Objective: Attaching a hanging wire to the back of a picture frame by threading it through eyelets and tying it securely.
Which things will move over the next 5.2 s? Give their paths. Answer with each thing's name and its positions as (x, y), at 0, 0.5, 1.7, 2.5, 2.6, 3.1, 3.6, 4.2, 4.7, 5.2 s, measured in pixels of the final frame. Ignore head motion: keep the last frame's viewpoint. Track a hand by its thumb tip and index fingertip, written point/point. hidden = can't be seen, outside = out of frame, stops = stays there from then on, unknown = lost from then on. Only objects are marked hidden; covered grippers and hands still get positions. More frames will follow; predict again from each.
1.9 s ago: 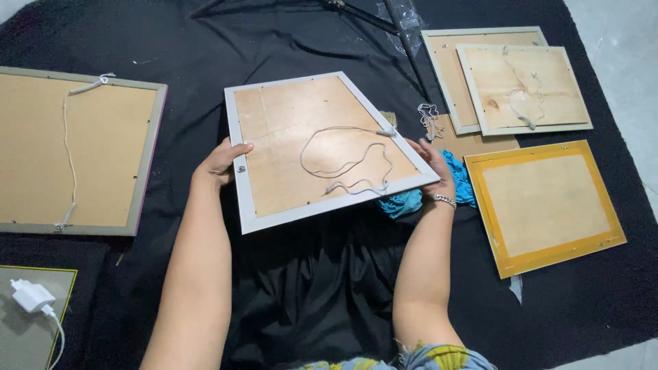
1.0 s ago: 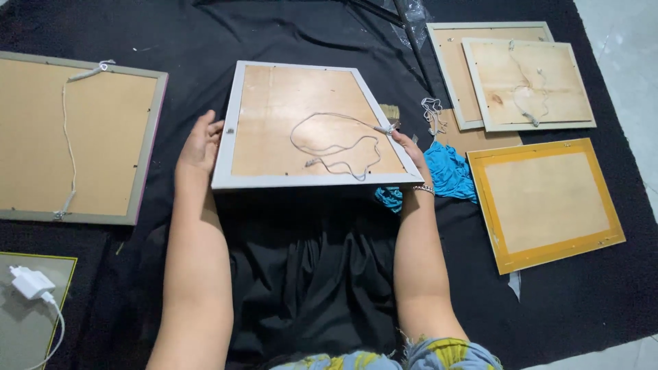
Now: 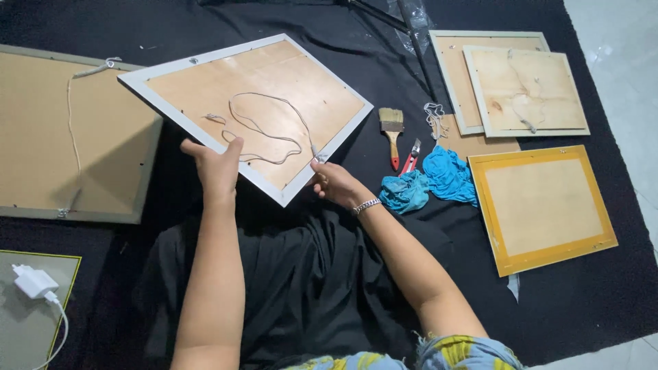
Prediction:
white picture frame with plywood back: (262, 108) (256, 107) (320, 123) (288, 129) (287, 131) (298, 135) (292, 132) (300, 133) stops
gray hanging wire: (264, 128) (257, 127) (285, 134) (245, 133) (245, 136) (259, 143) (257, 145) (268, 151) (268, 150) (265, 154)
left hand: (240, 140)/(183, 139) (222, 140)/(178, 136) (246, 133)/(225, 135) (300, 164)/(289, 170) (296, 172)/(278, 179) (273, 193)/(267, 191) (255, 176)/(254, 171) (257, 194)/(258, 193) stops
right hand: (312, 161)/(315, 168) (345, 123)/(344, 137) (384, 148)/(386, 155) (329, 171)/(325, 177) (331, 173)/(326, 179) (339, 184)/(337, 188) (333, 185)/(335, 189) (272, 191)/(270, 189) (269, 192)/(275, 190) (271, 195)/(269, 191)

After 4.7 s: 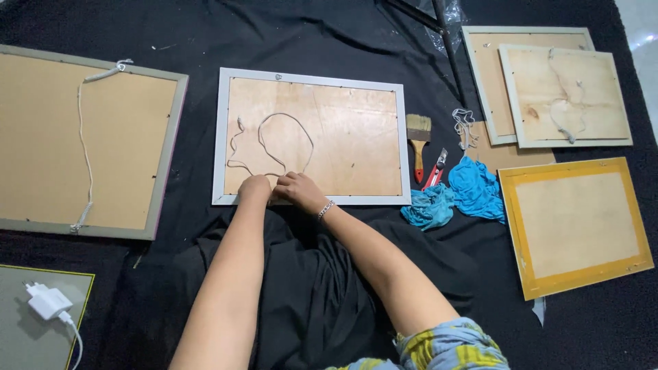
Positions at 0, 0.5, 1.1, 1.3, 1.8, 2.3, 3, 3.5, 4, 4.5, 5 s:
left hand: (261, 190)/(263, 191) (259, 189)/(260, 191) (257, 192)/(258, 193) (254, 191)/(255, 193) (255, 196)/(255, 194) (275, 193)/(277, 185) (272, 179)/(269, 182) (280, 189)/(269, 187) (270, 178)/(268, 184) (272, 186)/(272, 183) (268, 184)/(266, 178)
right hand: (275, 194)/(281, 192) (276, 197)/(275, 193) (271, 194)/(276, 193) (274, 193)/(278, 193) (280, 191)/(283, 190) (279, 171)/(283, 170) (282, 188)/(280, 182) (281, 188)/(282, 185) (285, 183)/(279, 181) (279, 186)/(277, 183) (286, 178)/(285, 176)

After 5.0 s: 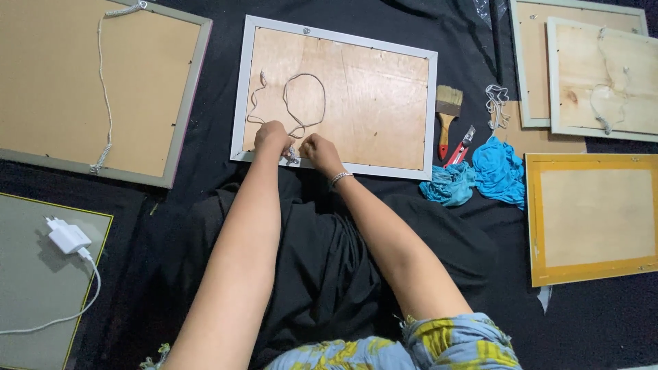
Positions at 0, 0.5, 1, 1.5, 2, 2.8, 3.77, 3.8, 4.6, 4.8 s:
left hand: (284, 151)/(283, 144) (308, 134)/(294, 133) (296, 153)/(291, 148) (286, 153)/(286, 154) (286, 153)/(291, 152) (288, 158)/(287, 158) (297, 159)/(299, 153) (297, 159)/(299, 153) (291, 144)/(292, 137) (283, 137)/(286, 132)
right hand: (305, 146)/(303, 144) (302, 145)/(299, 133) (300, 147)/(300, 142) (298, 157)/(297, 151) (295, 155)/(298, 150) (296, 162)/(298, 156) (304, 145)/(306, 148) (306, 145)/(308, 148) (304, 143)/(299, 134) (320, 140)/(316, 130)

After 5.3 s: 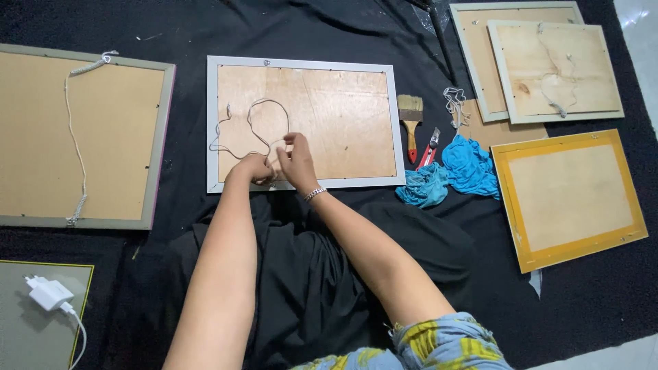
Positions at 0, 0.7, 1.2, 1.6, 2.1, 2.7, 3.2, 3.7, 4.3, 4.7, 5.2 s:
left hand: (272, 176)/(268, 178) (272, 177)/(267, 176) (267, 174)/(266, 172) (267, 174)/(265, 170) (267, 172)/(263, 169) (267, 169)/(264, 167) (263, 173)/(262, 172) (264, 171)/(260, 169) (262, 170)/(255, 166) (264, 165)/(258, 164) (265, 169)/(262, 163)
right hand: (280, 147)/(285, 136) (272, 176)/(274, 174) (265, 187)/(267, 180) (273, 180)/(272, 172) (272, 171)/(277, 168) (273, 175)/(268, 168) (269, 179)/(273, 177) (271, 176)/(275, 173) (257, 188)/(259, 183) (258, 185)/(256, 183) (267, 181)/(266, 170)

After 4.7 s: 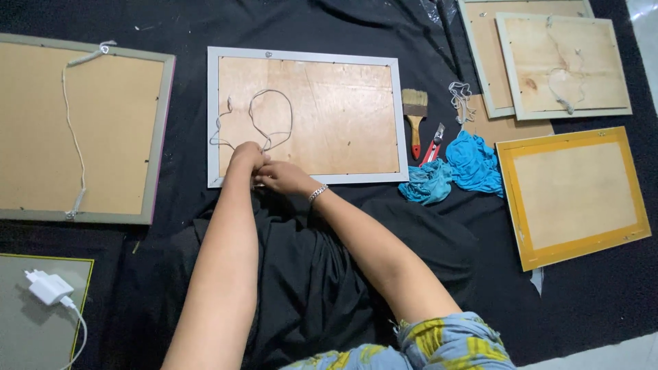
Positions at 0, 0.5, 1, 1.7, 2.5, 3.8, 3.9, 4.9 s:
right hand: (261, 180)/(259, 178) (269, 176)/(269, 164) (277, 153)/(279, 160) (272, 175)/(272, 165) (267, 174)/(271, 156) (277, 170)/(276, 163) (273, 172)/(274, 164) (276, 161)/(278, 162)

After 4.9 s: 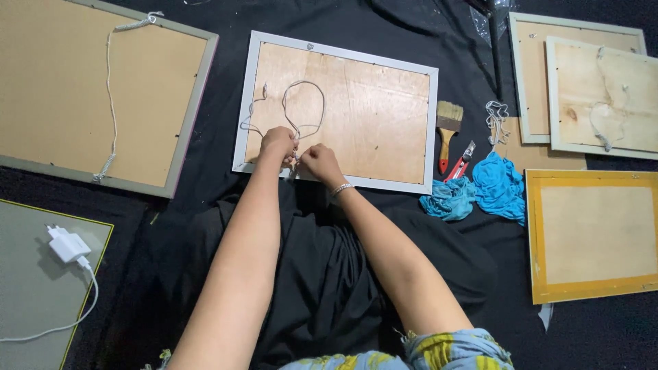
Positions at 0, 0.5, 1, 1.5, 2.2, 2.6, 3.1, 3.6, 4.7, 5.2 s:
right hand: (302, 157)/(304, 159) (316, 143)/(313, 144) (306, 154)/(305, 155) (297, 169)/(299, 164) (288, 193)/(294, 198) (297, 172)/(300, 161) (293, 172)/(298, 162) (316, 163)/(310, 161) (302, 161)/(304, 161) (300, 168)/(303, 167)

